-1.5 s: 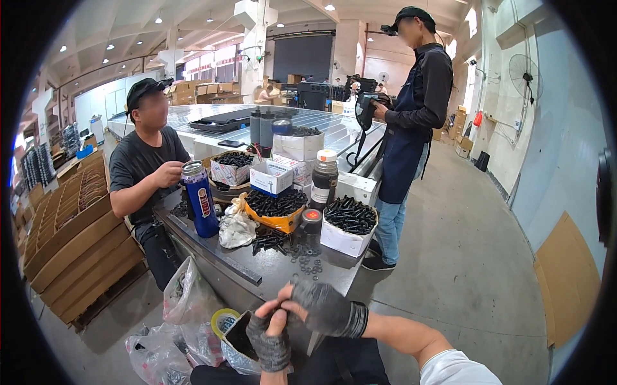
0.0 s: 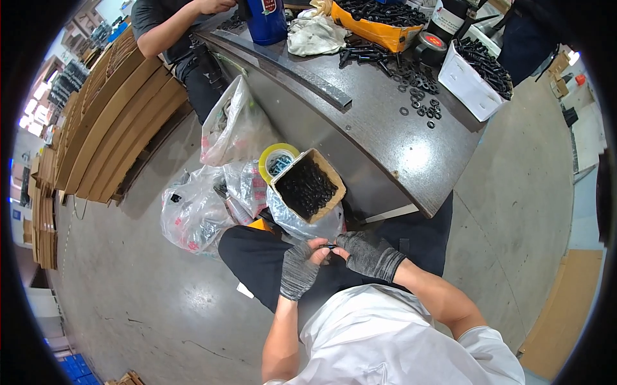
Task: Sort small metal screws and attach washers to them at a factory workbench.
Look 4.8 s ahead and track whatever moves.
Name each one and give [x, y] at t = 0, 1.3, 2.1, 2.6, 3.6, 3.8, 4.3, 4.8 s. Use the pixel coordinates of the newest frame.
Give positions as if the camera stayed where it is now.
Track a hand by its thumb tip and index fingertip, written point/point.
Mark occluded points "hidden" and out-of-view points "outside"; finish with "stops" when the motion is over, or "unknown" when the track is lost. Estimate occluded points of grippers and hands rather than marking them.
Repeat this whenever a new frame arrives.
handful of black screws: hidden hidden hidden hidden [341, 60] [323, 62] [437, 122] [422, 135]
left hand: [326, 250]/[325, 242] [289, 234]/[293, 227] [291, 235]/[293, 227] [288, 235]/[290, 230] [338, 67]/[329, 61] [324, 63]/[316, 56] [422, 140]/[428, 122] [424, 146]/[422, 123]
right hand: [337, 250]/[339, 246] [312, 158]/[314, 168] [311, 182]/[314, 170] [307, 190]/[301, 165] [371, 281]/[357, 263] [396, 266]/[387, 256] [443, 133]/[431, 127] [442, 141]/[431, 129]

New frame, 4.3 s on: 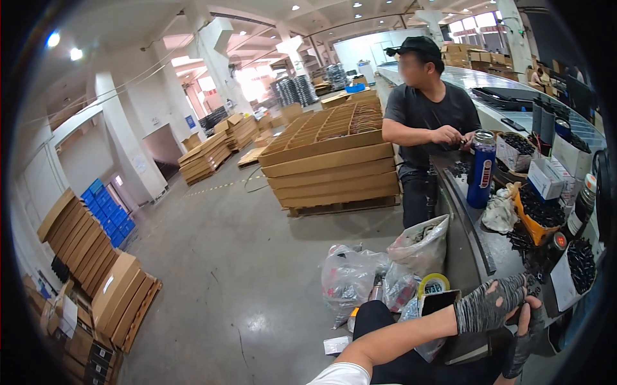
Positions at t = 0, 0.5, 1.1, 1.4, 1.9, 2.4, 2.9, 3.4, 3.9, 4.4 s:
handful of black screws: [526, 296] [517, 303] [508, 322] [507, 287] [511, 283] [514, 276] [515, 265] stops
left hand: [514, 304]/[520, 294] [513, 309]/[521, 296] [501, 322]/[506, 314] [502, 289]/[504, 281] [506, 282]/[506, 275] [510, 275]/[510, 268] [514, 267]/[513, 262] [510, 262]/[509, 258] stops
right hand: [527, 305]/[524, 300] [524, 310]/[523, 302] [514, 331]/[518, 324] [532, 298]/[537, 286] [523, 292]/[525, 288] [523, 290]/[526, 285] [523, 273]/[524, 272] [521, 269]/[524, 265] [520, 264]/[524, 259] [520, 259]/[521, 257]

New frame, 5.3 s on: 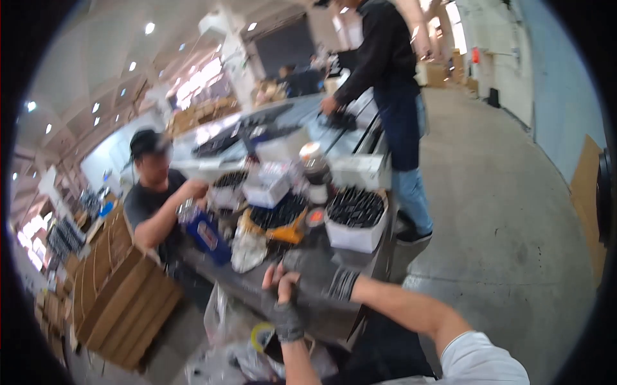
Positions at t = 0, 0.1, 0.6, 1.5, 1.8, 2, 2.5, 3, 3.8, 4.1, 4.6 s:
handful of black screws: [282, 273] [284, 275] [284, 279] [282, 278] [280, 276] [283, 272] [275, 278] [279, 278] [280, 280] [279, 277] [271, 283]
left hand: [281, 280]/[277, 270] [287, 278]/[281, 269] [280, 283]/[277, 276] [280, 280]/[278, 275] [277, 281]/[277, 275] [279, 280]/[279, 274] [270, 284]/[271, 278] [273, 282]/[276, 276] [273, 284]/[273, 279] [274, 281]/[276, 275] [262, 289]/[262, 283]
right hand: [285, 279]/[284, 274] [289, 274]/[287, 268] [313, 284]/[310, 276] [292, 273]/[290, 271] [291, 279]/[286, 272] [292, 282]/[287, 275] [308, 267]/[307, 259] [310, 268]/[307, 263] [305, 274]/[300, 270] [309, 260]/[305, 257] [302, 279]/[300, 270]

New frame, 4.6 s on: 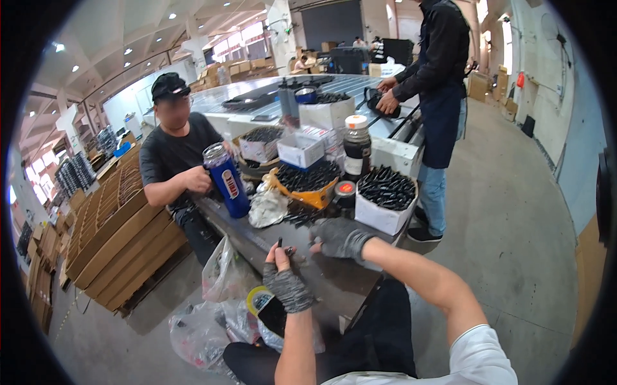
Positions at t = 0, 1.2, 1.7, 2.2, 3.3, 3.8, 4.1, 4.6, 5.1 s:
handful of black screws: [283, 246] [293, 244] [289, 242] [287, 250] [314, 361] [302, 355] [285, 317] hidden hidden
left hand: [274, 251]/[275, 245] [287, 248]/[288, 244] [289, 247]/[290, 241] [292, 255]/[291, 242] [313, 364]/[314, 357] [299, 359]/[300, 353] [273, 349]/[273, 344] [274, 352]/[277, 347] unknown
right hand: [314, 248]/[314, 240] [292, 237]/[290, 236] [293, 243]/[289, 233] [294, 249]/[292, 244] [318, 360]/[314, 356] [309, 356]/[307, 351] [291, 323]/[286, 318] [281, 310]/[273, 306] [280, 314]/[274, 309]

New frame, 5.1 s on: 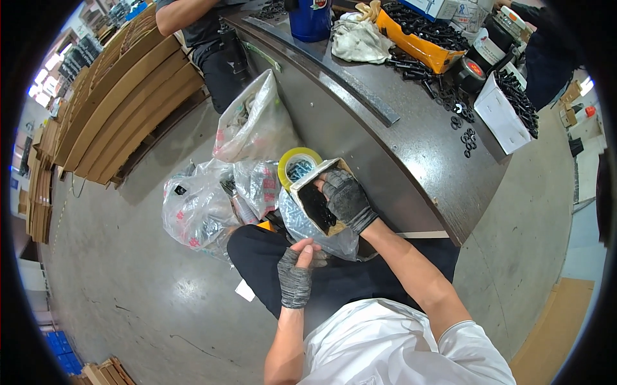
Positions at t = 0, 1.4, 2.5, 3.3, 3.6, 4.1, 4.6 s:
small brown cardboard box of black screws: [320, 199] [329, 196] [310, 179] [302, 167] stops
right hand: [324, 190]/[317, 182] [352, 205]/[341, 201] [336, 196]/[335, 181] [339, 181]/[327, 179] [336, 214]/[331, 204] [338, 276]/[331, 262] [465, 135]/[467, 123]

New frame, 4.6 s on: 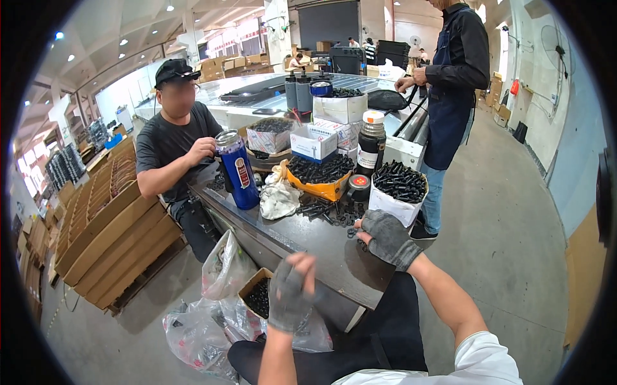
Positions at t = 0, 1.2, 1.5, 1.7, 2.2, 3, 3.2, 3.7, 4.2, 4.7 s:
handful of black screws: hidden [293, 213] [304, 210] [290, 216] [311, 223] [336, 229] stops
left hand: [310, 267]/[311, 259] [288, 211]/[284, 204] [299, 216]/[297, 209] [291, 219]/[291, 214] [305, 218]/[308, 215] [335, 231]/[333, 220] [335, 231]/[335, 221] [339, 226]/[338, 221] [337, 233]/[337, 228] [330, 234]/[327, 229]
right hand: [359, 237]/[359, 228] [350, 233]/[347, 229] [351, 229]/[351, 227] [347, 230]/[346, 226] [343, 231]/[342, 227] [345, 238]/[341, 235] [345, 241]/[340, 239] [345, 237]/[341, 234] [347, 241]/[344, 239] [360, 217]/[353, 218]

